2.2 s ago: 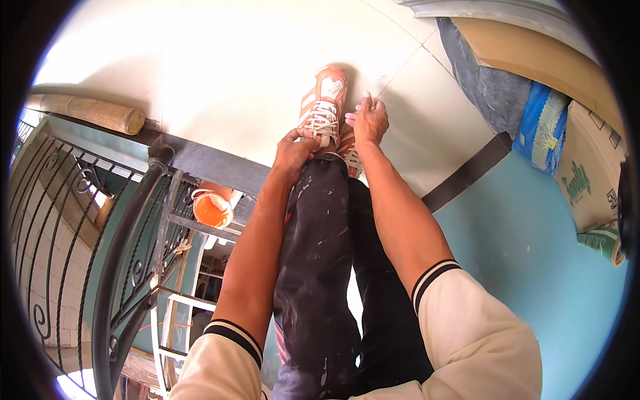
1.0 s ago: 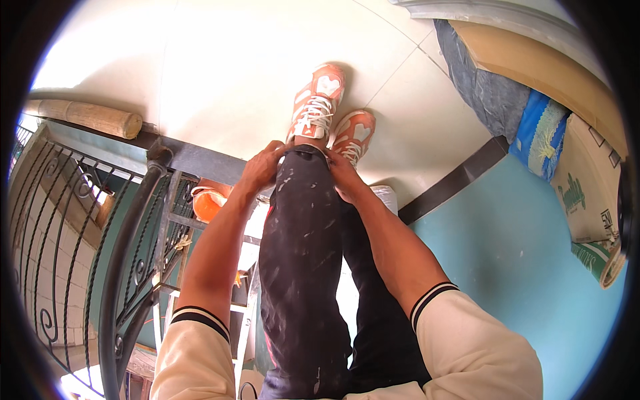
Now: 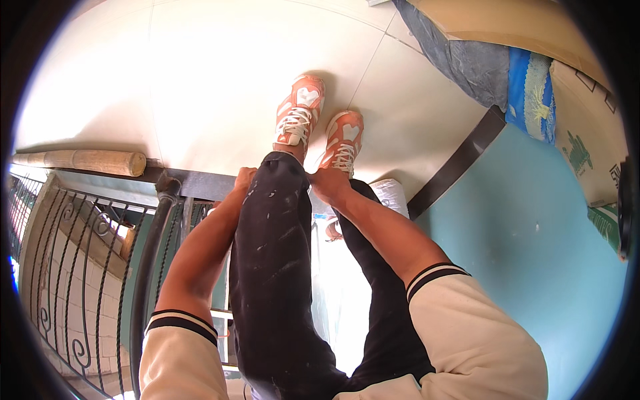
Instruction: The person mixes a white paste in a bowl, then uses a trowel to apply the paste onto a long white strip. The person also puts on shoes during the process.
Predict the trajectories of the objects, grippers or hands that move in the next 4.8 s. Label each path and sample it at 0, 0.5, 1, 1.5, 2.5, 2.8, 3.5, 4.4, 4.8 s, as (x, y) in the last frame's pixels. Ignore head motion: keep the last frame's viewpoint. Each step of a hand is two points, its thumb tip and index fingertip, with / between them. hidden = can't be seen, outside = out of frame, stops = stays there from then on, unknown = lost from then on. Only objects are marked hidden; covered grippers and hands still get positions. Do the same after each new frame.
left hand: (270, 179)/(266, 179) (269, 173)/(267, 177) (265, 171)/(262, 175) (271, 181)/(273, 181) (278, 201)/(278, 197) (277, 217)/(277, 211) (331, 306)/(334, 270) (376, 336)/(381, 317) (403, 336)/(405, 323)
right hand: (319, 179)/(303, 167) (319, 182)/(317, 180) (316, 184)/(316, 183) (327, 191)/(329, 189) (276, 153)/(283, 157) (288, 151)/(297, 157) (501, 163)/(493, 148) (246, 357)/(238, 352) (266, 380)/(253, 378)

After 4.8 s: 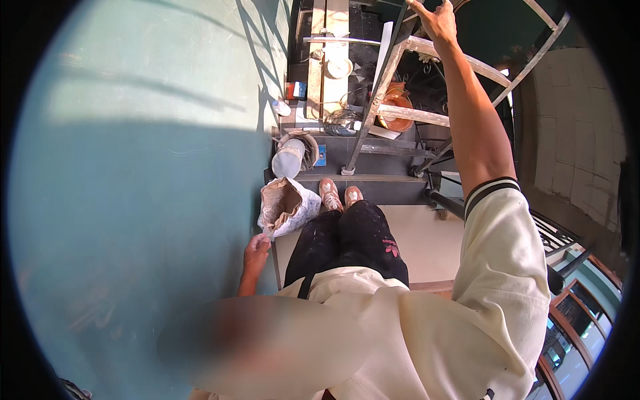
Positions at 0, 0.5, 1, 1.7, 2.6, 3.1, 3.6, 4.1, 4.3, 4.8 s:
left hand: (267, 242)/(266, 237) (283, 273)/(280, 273) (277, 178)/(272, 181) (271, 91)/(260, 87) (339, 5)/(341, 3) outside/(328, 2) outside outside outside outside
right hand: (410, 0)/outside outside/(422, 1) outside (406, 7)/(422, 2) (432, 18)/(433, 12) (396, 49)/(395, 61) outside/(346, 0) outside outside (330, 28)/(328, 32)

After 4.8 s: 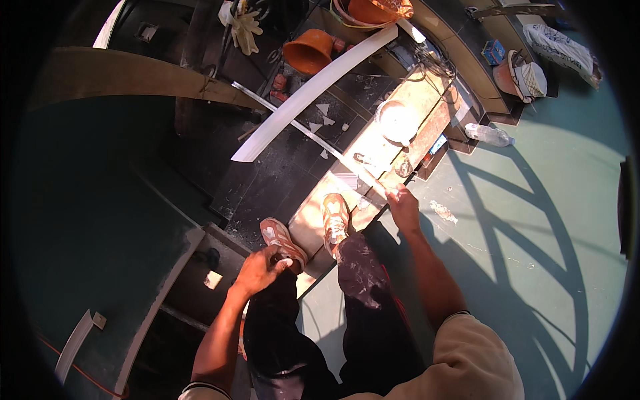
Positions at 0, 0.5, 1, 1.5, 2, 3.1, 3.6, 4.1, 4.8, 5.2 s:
long white molding strip: (307, 93) (295, 95) (294, 107) (306, 132) (312, 142) (316, 143) (304, 141) (322, 138) (332, 145) (329, 147)
small metal trowel: hidden (405, 143) (402, 123) (410, 124) (400, 131) (404, 132) (396, 122) (415, 120) (413, 119) (411, 125)
left hand: (291, 262)/(284, 254) (312, 87)/(299, 81) (293, 121)/(284, 112) (282, 172)/(280, 156) (283, 179)/(281, 167) (298, 168)/(297, 151) (289, 168)/(286, 154) (302, 162)/(302, 147) (301, 176)/(306, 160) (296, 178)/(303, 162)
right hand: (387, 197)/(391, 192) (404, 156)/(410, 150) (401, 134)/(403, 126) (416, 128)/(417, 125) (404, 132)/(404, 130) (408, 136)/(410, 135) (400, 124)/(401, 125) (412, 129)/(410, 124) (406, 127)/(413, 121) (400, 132)/(408, 125)

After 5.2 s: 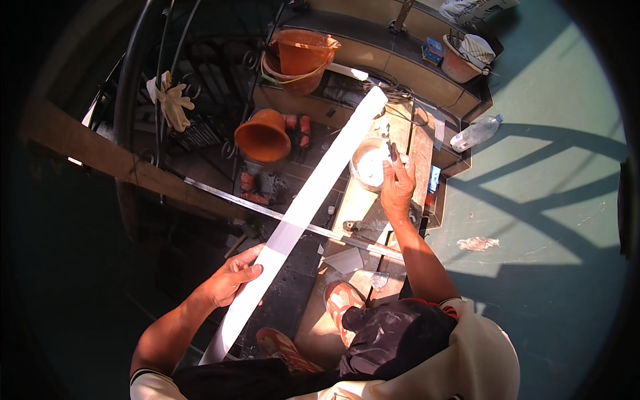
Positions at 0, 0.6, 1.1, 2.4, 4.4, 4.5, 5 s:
long white molding strip: (299, 215) (295, 220) (298, 219) (294, 225) (262, 224) (260, 228) (261, 230)
small metal trowel: (391, 148) (370, 171) (399, 126) (391, 149) (396, 158) (378, 159) (375, 160)
left hand: (260, 265)/(274, 248) (257, 270)/(274, 251) (253, 275)/(269, 254) (248, 286)/(265, 263) (235, 274)/(248, 251) (235, 278)/(245, 256) (238, 272)/(246, 255)
right hand: (384, 166)/(387, 151) (373, 183)/(374, 165) (394, 148)/(402, 125) (392, 156)/(385, 162) (402, 151)/(404, 151) (384, 154)/(385, 155) (378, 161)/(381, 157)

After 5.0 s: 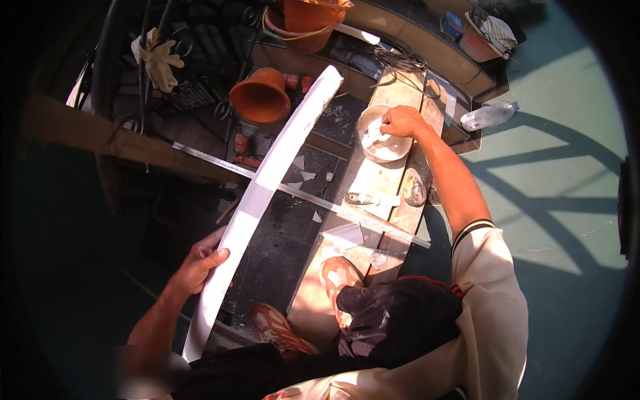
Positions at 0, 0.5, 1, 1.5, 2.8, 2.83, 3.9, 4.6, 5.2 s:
long white molding strip: (254, 202) (271, 193) (283, 188) (267, 188) (263, 191) (264, 192) (240, 193) (250, 194) (275, 188)
small metal trowel: (381, 129) (400, 117) (375, 112) (347, 142) (341, 137) (344, 128) (393, 128) (389, 128) (353, 111)
left hand: (228, 251)/(237, 230) (249, 224)/(259, 208) (260, 218)/(273, 199) (240, 220)/(264, 194) (238, 230)/(254, 199) (238, 232)/(254, 202) (220, 243)/(229, 215) (235, 231)/(241, 210) (263, 192)/(274, 176)
right hand: (384, 130)/(388, 127) (406, 132)/(403, 131) (366, 125)/(374, 120) (342, 156)/(352, 146) (350, 142)/(345, 125) (353, 135)/(349, 117) (399, 129)/(399, 131) (393, 127)/(394, 133) (350, 124)/(348, 116)

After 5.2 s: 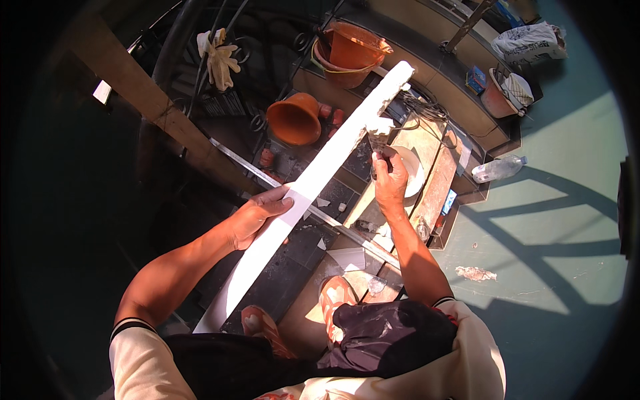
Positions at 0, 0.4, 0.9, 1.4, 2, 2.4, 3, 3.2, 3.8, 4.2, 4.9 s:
long white molding strip: (301, 196) (297, 188) (284, 183) (279, 187) (279, 189) (279, 187) (250, 183) (259, 185) (258, 188) (271, 187) (312, 186)
small metal trowel: (379, 145) (356, 158) (356, 172) (331, 169) (364, 126) (352, 147) (387, 175) (409, 168) (391, 161) (402, 166) (363, 154)
left hand: (292, 196)/(301, 187) (292, 184)/(304, 174) (279, 171)/(295, 168) (279, 174)/(293, 165) (270, 183)/(286, 168) (268, 186)/(282, 169) (243, 190)/(254, 175) (247, 195)/(256, 180) (243, 208)/(250, 193) (258, 202)/(263, 188) (320, 145)/(333, 138)
right hand: (374, 156)/(373, 149) (353, 179)/(359, 159) (351, 189)/(351, 182) (325, 185)/(326, 168) (367, 152)/(362, 130) (362, 171)/(356, 147) (397, 185)/(396, 179) (419, 163)/(419, 165) (394, 162)/(394, 164) (405, 165)/(405, 169) (362, 169)/(365, 158)

